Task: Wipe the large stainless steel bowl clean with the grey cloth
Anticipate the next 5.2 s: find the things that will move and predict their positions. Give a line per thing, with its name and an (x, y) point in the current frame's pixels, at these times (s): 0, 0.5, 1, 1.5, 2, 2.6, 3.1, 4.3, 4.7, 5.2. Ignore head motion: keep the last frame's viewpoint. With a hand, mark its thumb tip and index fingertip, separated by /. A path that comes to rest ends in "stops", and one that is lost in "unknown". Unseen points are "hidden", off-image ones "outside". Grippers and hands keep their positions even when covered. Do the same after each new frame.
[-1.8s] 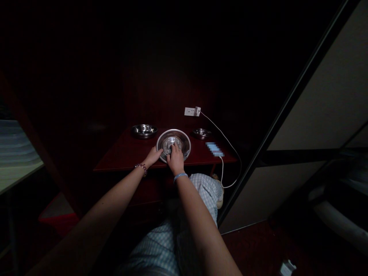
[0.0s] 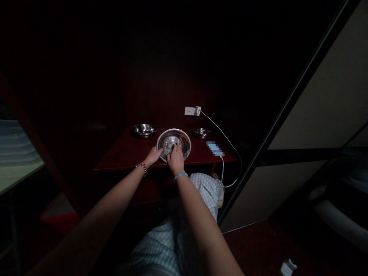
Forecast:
grey cloth: (173, 149) (174, 154) (165, 153) (164, 153) (165, 153) (176, 152) (176, 152) (175, 153) (175, 153) (168, 152)
left hand: (163, 149)/(166, 146) (161, 147)/(163, 143) (160, 146)/(162, 144) (160, 144)/(163, 146) (160, 144)/(162, 145) (160, 145)/(162, 144) (164, 145)/(163, 137) (163, 143)/(164, 140) (163, 143)/(162, 138) (168, 146)/(167, 143)
right hand: (170, 154)/(174, 143) (171, 155)/(172, 149) (167, 155)/(167, 148) (164, 156)/(164, 148) (165, 156)/(165, 150) (175, 153)/(174, 150) (175, 155)/(174, 150) (172, 155)/(170, 150) (174, 154)/(171, 150) (169, 154)/(168, 146)

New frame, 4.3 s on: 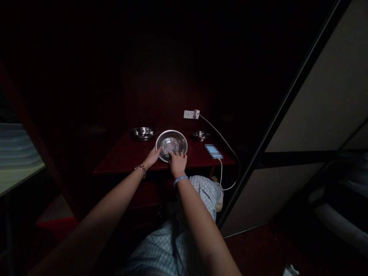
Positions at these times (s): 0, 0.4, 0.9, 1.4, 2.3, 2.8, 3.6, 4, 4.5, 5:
grey cloth: (174, 156) (174, 155) (167, 155) (173, 157) (167, 157) (165, 156) (163, 155) (164, 156) (173, 157) (167, 156)

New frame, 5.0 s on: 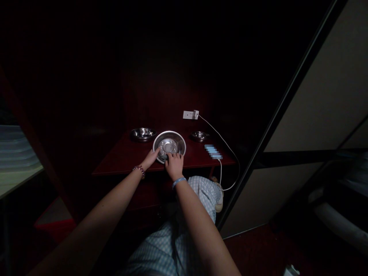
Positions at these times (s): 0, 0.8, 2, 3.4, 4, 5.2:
grey cloth: (167, 157) (160, 156) (167, 158) (164, 158) (174, 141) (168, 158)
right hand: (167, 160)/(166, 155) (158, 162)/(158, 149) (166, 160)/(166, 155) (169, 160)/(161, 154) (174, 147)/(168, 148) (168, 159)/(166, 155)

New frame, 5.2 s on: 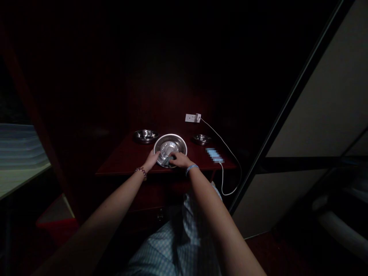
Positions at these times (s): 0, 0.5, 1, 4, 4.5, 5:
grey cloth: (170, 160) (184, 143) (192, 143) (183, 149) (182, 150) (181, 152)
right hand: (170, 161)/(168, 158) (189, 138)/(185, 136) (192, 141)/(198, 141) (180, 147)/(178, 152) unknown

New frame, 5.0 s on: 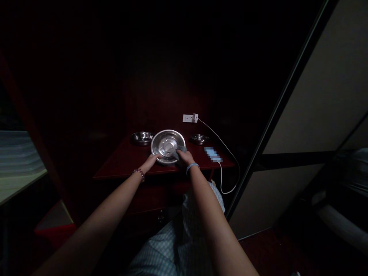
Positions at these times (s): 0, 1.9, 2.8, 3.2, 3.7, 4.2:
left hand: (161, 155)/(161, 154) (162, 154)/(162, 152) (160, 148)/(162, 149) (157, 148)/(160, 150) (159, 147)/(161, 147) (163, 149)/(162, 147)
right hand: (176, 150)/(177, 152) (177, 151)/(180, 153) (179, 150)/(187, 148) (179, 151)/(186, 144) (181, 151)/(186, 148) (181, 151)/(187, 150)

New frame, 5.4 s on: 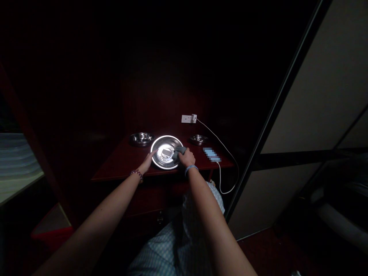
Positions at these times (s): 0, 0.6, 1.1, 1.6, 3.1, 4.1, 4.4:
grey cloth: (179, 153) (178, 152) (178, 153) (180, 151) (178, 144) (174, 142) (172, 142)
right hand: (179, 153)/(185, 151) (179, 152)/(183, 151) (177, 153)/(182, 151) (179, 153)/(183, 150) (177, 149)/(182, 140) (174, 147)/(178, 137) (173, 147)/(176, 137)

